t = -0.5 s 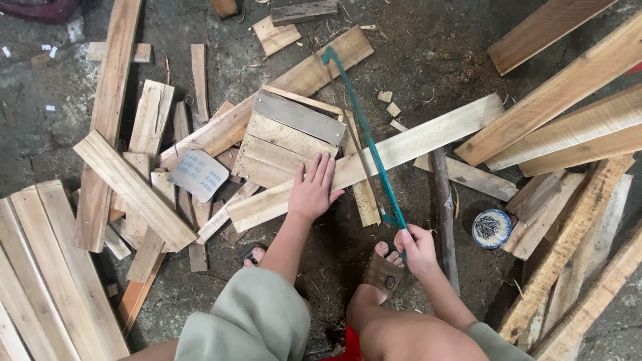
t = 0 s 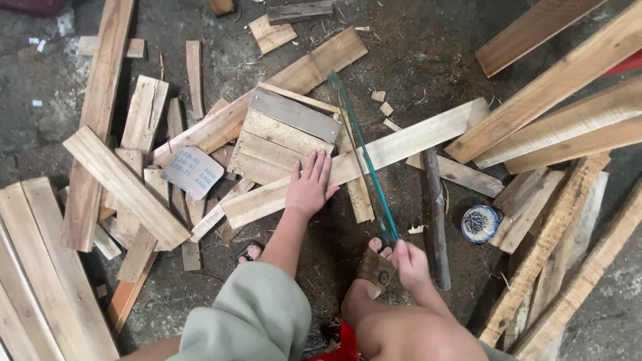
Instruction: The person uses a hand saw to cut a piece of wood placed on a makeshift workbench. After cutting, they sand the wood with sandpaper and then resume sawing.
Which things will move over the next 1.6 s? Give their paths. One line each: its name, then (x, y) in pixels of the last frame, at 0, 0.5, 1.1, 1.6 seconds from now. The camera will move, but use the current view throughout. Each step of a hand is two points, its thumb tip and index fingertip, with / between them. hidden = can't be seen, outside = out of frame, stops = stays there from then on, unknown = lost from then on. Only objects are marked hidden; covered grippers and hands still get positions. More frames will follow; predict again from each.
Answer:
teal-framed hacksaw: (366, 160) (363, 139) (359, 148) (368, 145)
long pale wooden plank: (355, 163) (344, 154) (353, 155) (356, 154)
right hand: (401, 243)/(397, 264) (405, 217)/(403, 241) (403, 229)/(400, 246) (399, 230)/(397, 253)

